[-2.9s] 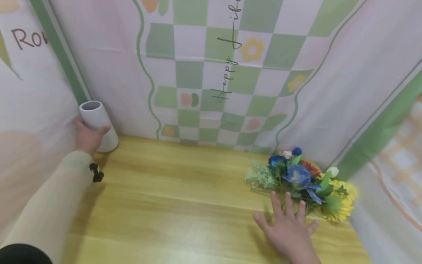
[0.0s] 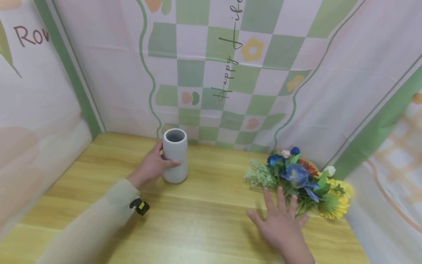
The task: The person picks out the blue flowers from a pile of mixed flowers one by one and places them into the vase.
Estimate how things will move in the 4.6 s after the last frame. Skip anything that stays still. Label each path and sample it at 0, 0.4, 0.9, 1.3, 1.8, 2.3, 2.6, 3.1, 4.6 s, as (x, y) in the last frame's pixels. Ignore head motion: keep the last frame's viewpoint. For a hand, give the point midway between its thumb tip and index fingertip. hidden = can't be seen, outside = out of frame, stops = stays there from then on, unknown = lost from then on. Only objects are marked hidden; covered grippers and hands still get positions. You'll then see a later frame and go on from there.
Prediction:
white ceramic vase: (175, 156) (184, 160) (193, 165) (196, 165) (195, 165) (195, 165) (196, 166) (200, 166) (201, 166)
left hand: (184, 150) (193, 156) (201, 158) (203, 159) (204, 159) (204, 159) (204, 160) (208, 159) (166, 169)

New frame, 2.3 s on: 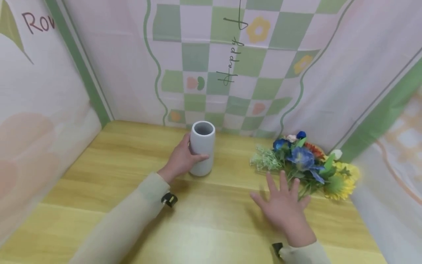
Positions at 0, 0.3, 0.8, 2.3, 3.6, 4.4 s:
light blue iris: (303, 159) (303, 159) (303, 159) (304, 160) (315, 143) (245, 143)
left hand: (210, 143) (211, 144) (215, 143) (174, 153) (177, 161) (225, 183)
right hand: (269, 182) (269, 182) (270, 183) (301, 185) (304, 164) (248, 163)

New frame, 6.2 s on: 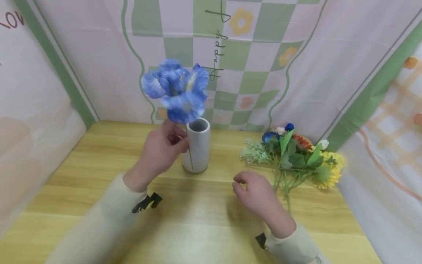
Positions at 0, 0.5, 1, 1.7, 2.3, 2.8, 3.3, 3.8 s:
light blue iris: (178, 92) (169, 57) (158, 57) (174, 80) (177, 89) (177, 92) (178, 96) (177, 99)
left hand: (196, 139) (193, 103) (188, 96) (194, 112) (198, 117) stops
right hand: (242, 181) (242, 184) (243, 186) stops

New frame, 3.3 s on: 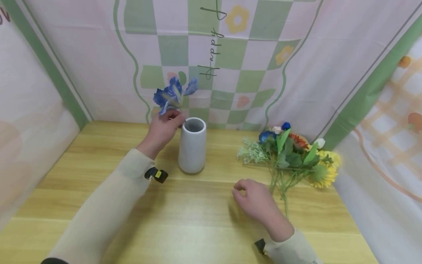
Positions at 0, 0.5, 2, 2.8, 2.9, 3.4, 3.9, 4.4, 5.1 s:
light blue iris: (173, 96) (172, 99) (189, 124) stops
dark blue rose: (266, 137) (266, 137) (266, 137) (266, 137) (266, 137) (266, 137) (268, 137) (267, 129) (278, 101)
left hand: (193, 118) (193, 116) (169, 148) (168, 162) (169, 163) (168, 166) (167, 168) stops
right hand: (242, 189) (243, 189) (268, 181) (278, 181) (278, 181) (288, 184) (288, 186) (288, 176) (283, 166)

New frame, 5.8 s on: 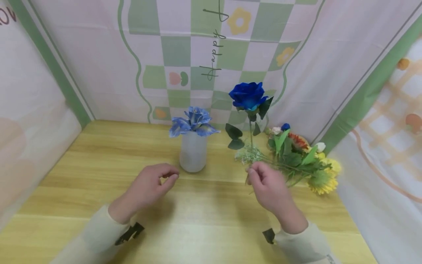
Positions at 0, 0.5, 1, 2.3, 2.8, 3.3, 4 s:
light blue iris: (194, 122) (194, 122) (194, 122) (194, 122) (194, 122) (194, 120) (200, 109)
dark blue rose: (249, 99) (217, 107) (194, 115) (151, 106) (153, 105) stops
left hand: (188, 176) (202, 179) (209, 175) (188, 150) stops
right hand: (257, 173) (228, 180) (214, 188) (217, 149) (209, 130) (208, 124) (216, 112)

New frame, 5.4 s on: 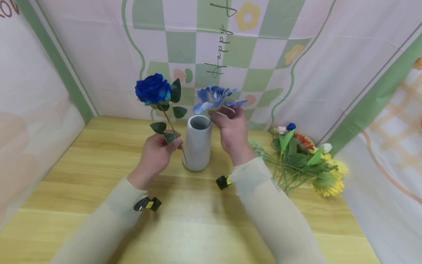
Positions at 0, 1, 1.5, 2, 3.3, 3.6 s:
light blue iris: (218, 100) (225, 95) (220, 95) (206, 92) (181, 95) (175, 94)
dark blue rose: (154, 91) (136, 84) (158, 76) (161, 76) (172, 70) (173, 65)
left hand: (189, 137) (197, 107) (200, 117) (204, 113) stops
right hand: (226, 107) (224, 108) (219, 109) (210, 97) (206, 117) (204, 117)

